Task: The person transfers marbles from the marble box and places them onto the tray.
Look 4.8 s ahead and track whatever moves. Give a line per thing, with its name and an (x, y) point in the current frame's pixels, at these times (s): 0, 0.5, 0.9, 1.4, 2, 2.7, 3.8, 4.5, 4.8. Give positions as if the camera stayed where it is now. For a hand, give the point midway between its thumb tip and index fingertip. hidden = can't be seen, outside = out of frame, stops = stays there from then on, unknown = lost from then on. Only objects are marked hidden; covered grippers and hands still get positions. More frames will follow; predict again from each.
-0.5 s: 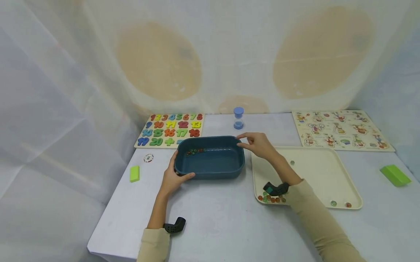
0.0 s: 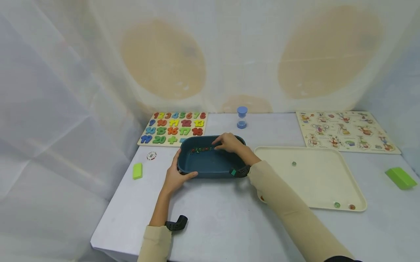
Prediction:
green glass marble: (213, 148) (212, 149) (227, 140) (292, 158) (290, 165) (286, 180) (286, 180) hidden hidden
red glass marble: hidden hidden (207, 149) (207, 149) (207, 149) (206, 149) (292, 159) (292, 166) (292, 172)
right hand: (214, 146) (213, 151) (228, 142) (290, 158) (244, 141) (207, 149) (290, 159) (249, 143) (215, 141)

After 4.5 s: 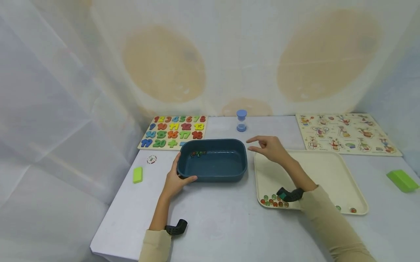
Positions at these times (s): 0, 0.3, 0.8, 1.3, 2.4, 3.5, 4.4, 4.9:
red-green glass marble: hidden hidden (205, 153) (206, 153) hidden (276, 193) stops
green glass marble: hidden hidden hidden hidden hidden (209, 152) (275, 157) (290, 163)
right hand: (249, 146) (215, 144) (206, 152) (207, 153) (288, 157) (210, 153) (274, 157) (289, 164)

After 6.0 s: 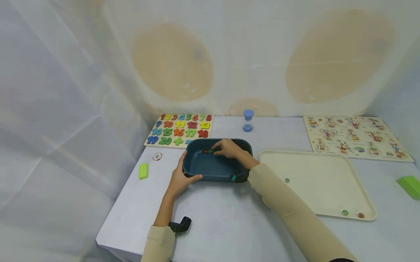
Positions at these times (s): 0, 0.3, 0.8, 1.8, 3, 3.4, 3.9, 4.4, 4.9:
green glass marble: (212, 151) (213, 153) (259, 146) hidden hidden hidden (281, 187) stops
green glass marble: hidden hidden (211, 152) (211, 152) (210, 153) (241, 143) (299, 165) (301, 170) (304, 175)
right hand: (213, 152) (215, 153) (258, 147) (267, 151) (212, 153) (243, 145) (298, 165) (291, 160) (226, 144)

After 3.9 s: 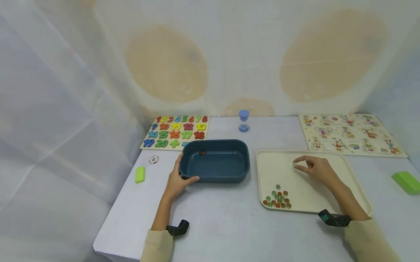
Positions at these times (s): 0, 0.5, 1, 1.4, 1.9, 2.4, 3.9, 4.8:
green glass marble: (295, 164) (297, 169) (299, 174) stops
red glass marble: (203, 153) (203, 153) (203, 153) (204, 153) (204, 153) (225, 144) (295, 181) (295, 181)
right hand: (294, 164) (287, 159) (222, 145) (203, 149) (204, 154) (227, 146) (226, 143) (201, 153)

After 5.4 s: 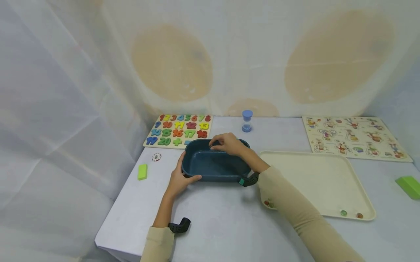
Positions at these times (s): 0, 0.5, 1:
dark glass marble: (211, 147) (282, 154) (300, 174)
right hand: (212, 148) (282, 155) (301, 174)

